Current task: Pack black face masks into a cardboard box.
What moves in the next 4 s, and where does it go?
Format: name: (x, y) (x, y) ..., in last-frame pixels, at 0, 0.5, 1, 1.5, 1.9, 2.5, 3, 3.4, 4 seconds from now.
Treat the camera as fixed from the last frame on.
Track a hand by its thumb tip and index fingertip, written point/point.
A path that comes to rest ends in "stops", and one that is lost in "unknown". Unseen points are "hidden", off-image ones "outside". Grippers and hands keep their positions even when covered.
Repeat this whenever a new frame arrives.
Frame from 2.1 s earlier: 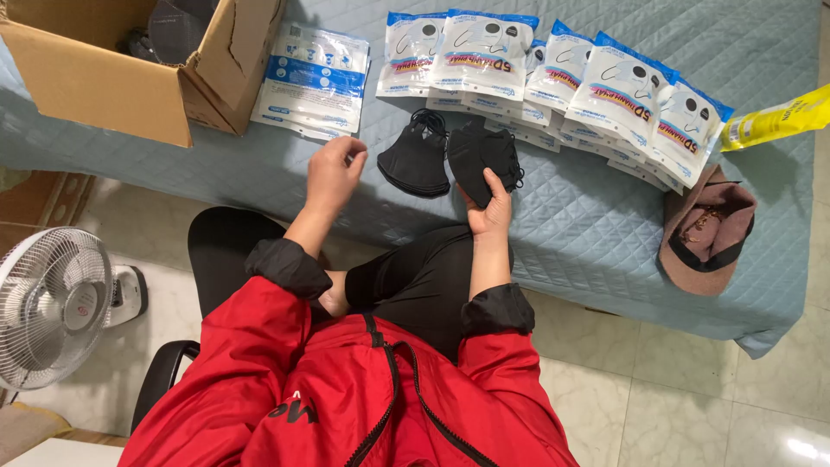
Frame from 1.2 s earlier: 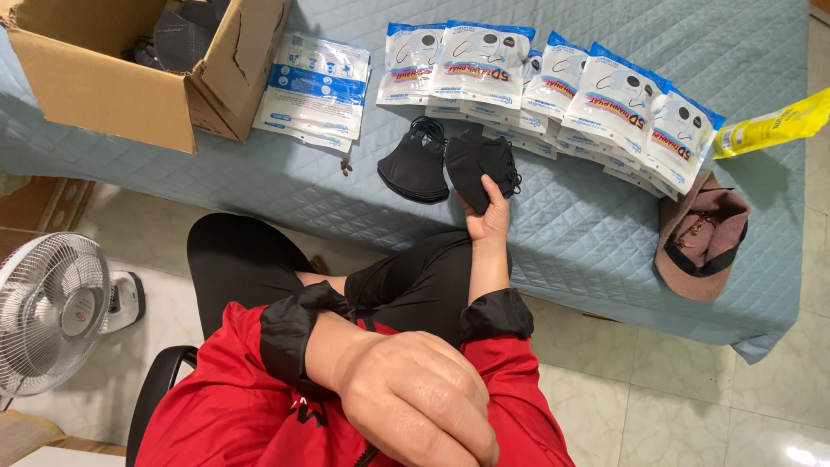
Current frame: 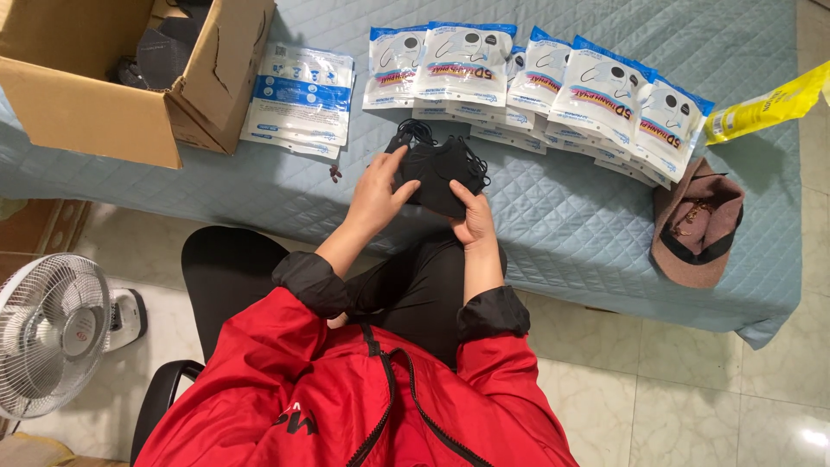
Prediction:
bunch of black face masks: (444, 175) (445, 177) (469, 173) (481, 166) (477, 166) stops
left hand: (416, 181)/(405, 148) (410, 181)/(410, 162) (382, 153)/(383, 148) (384, 171)/(385, 158) stops
right hand: (446, 182)/(451, 171) (444, 182)/(449, 167) (461, 174)/(466, 170) (480, 171)/(485, 173) (477, 169)/(482, 171) stops

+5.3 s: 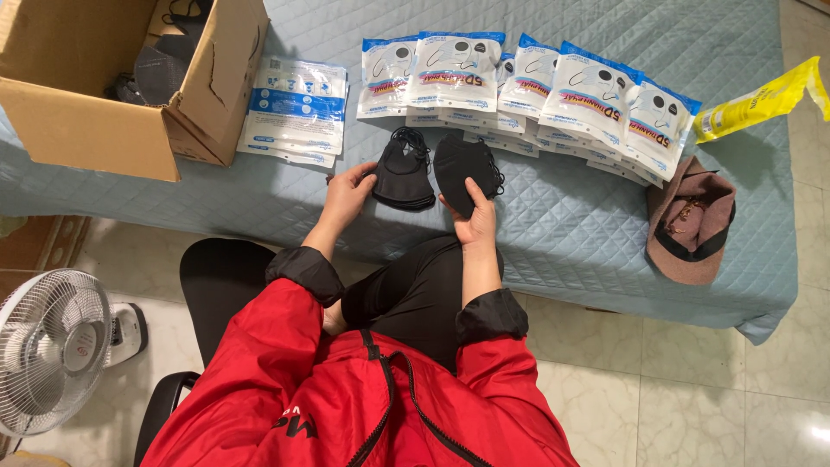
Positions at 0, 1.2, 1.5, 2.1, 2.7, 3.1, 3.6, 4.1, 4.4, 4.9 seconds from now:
bunch of black face masks: (466, 173) (462, 174) (449, 176) (439, 179) (438, 180) (464, 176) (475, 168) (470, 169) stops
black face mask: hidden hidden hidden hidden hidden (423, 163) (401, 167) stops
left hand: (373, 178)/(375, 167) (374, 178)/(374, 165) (379, 168)/(375, 154) (409, 182)/(407, 153) (405, 181)/(407, 162) (393, 165)/(395, 159) (373, 173)/(375, 162) stops
right hand: (465, 177)/(470, 177) (462, 178)/(466, 177) (451, 180)/(454, 174) (435, 185)/(442, 173) (432, 185)/(440, 171) (455, 176)/(459, 171) (476, 172)/(481, 173) (469, 173)/(474, 172) stops

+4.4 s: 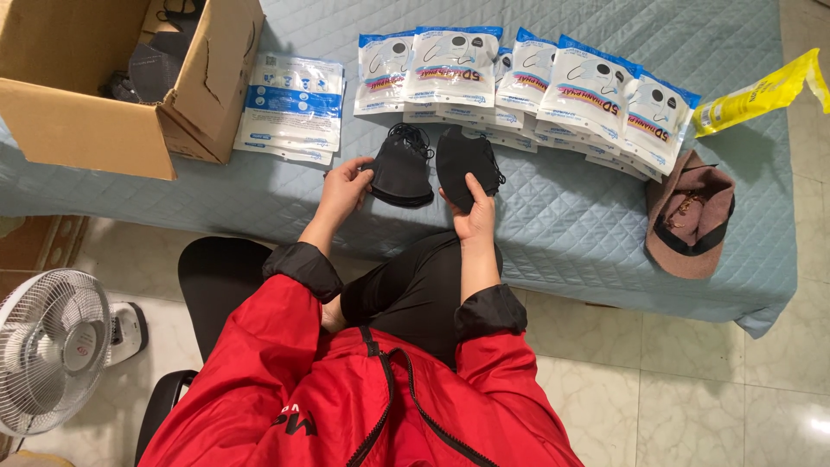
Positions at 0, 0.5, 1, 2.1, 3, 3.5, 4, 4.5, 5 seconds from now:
bunch of black face masks: (467, 166) (467, 167) (465, 167) (466, 168) (464, 168) (461, 169) (443, 174) (439, 177) (463, 173)
left hand: (370, 173)/(372, 161) (370, 173)/(372, 161) (371, 174)/(371, 162) (371, 174)/(371, 162) (371, 174)/(372, 163) (372, 175)/(372, 162) (405, 170)/(403, 143) (407, 180)/(404, 152) (390, 166)/(392, 159)
right hand: (466, 172)/(471, 169) (466, 171)/(471, 170) (466, 173)/(472, 170) (465, 174)/(469, 171) (463, 174)/(468, 171) (462, 175)/(465, 171) (446, 181)/(449, 171) (436, 183)/(446, 165) (454, 173)/(457, 168)

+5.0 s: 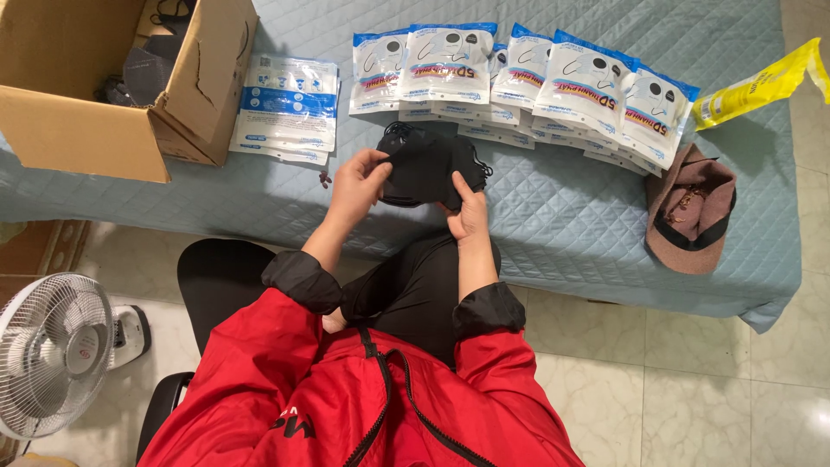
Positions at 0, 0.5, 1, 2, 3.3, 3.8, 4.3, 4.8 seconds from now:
black face mask: (419, 161) (398, 167) stops
left hand: (387, 165)/(389, 158) (371, 172)/(372, 159) (368, 175)/(369, 160) (368, 175)/(368, 161) (367, 175)/(368, 160) (368, 175)/(368, 161) (368, 175)/(369, 161) (366, 173)/(361, 158)
right hand: (452, 171)/(455, 166) (468, 169)/(473, 166) (460, 171)/(464, 168) (458, 174)/(462, 170) stops

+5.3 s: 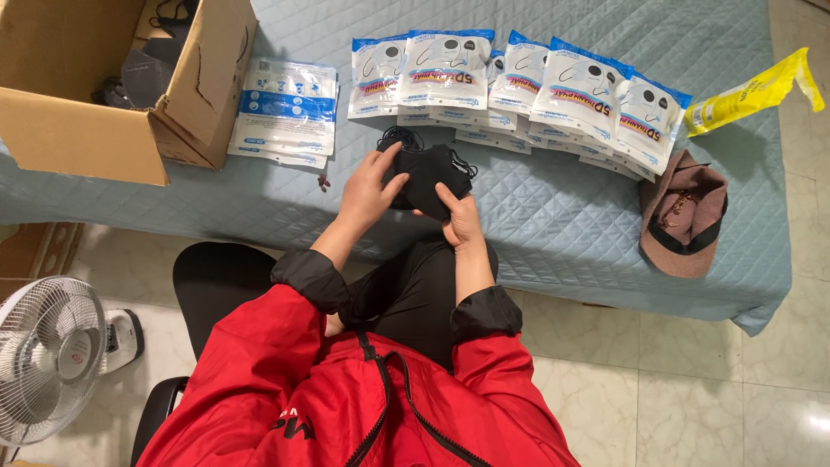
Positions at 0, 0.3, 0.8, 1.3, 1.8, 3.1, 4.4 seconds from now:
bunch of black face masks: (433, 179) (432, 179) (438, 181) (474, 168) (463, 170) stops
black face mask: hidden hidden (425, 180) (398, 163) (395, 171) stops
left hand: (406, 175)/(400, 143) (403, 179)/(398, 150) (397, 176)/(400, 170) (367, 162)/(367, 156) (365, 175)/(366, 166) stops
right hand: (434, 184)/(439, 173) (433, 184)/(437, 174) (441, 179)/(444, 170) (482, 172)/(479, 173) (472, 171)/(469, 172) stops

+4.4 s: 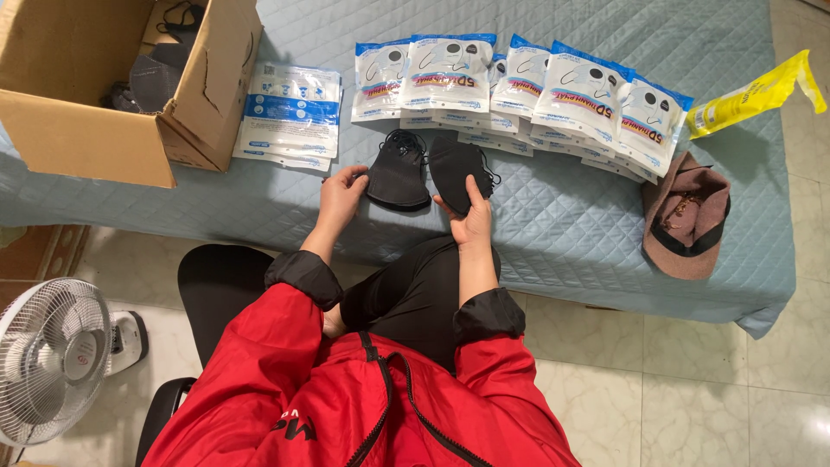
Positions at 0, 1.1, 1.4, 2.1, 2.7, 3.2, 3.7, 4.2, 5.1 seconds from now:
bunch of black face masks: (460, 173) (435, 180) (436, 180) (461, 175) (470, 172) (459, 173) stops
left hand: (365, 180)/(367, 171) (405, 181)/(401, 150) (403, 182)/(400, 157) (378, 167)/(380, 163) (369, 176)/(372, 166) stops
right hand: (468, 175)/(466, 175) (439, 181)/(440, 174) (438, 181)/(440, 174) (466, 170)/(460, 171) (485, 172)/(476, 176) (474, 172)/(467, 173) (471, 173)/(464, 174) stops

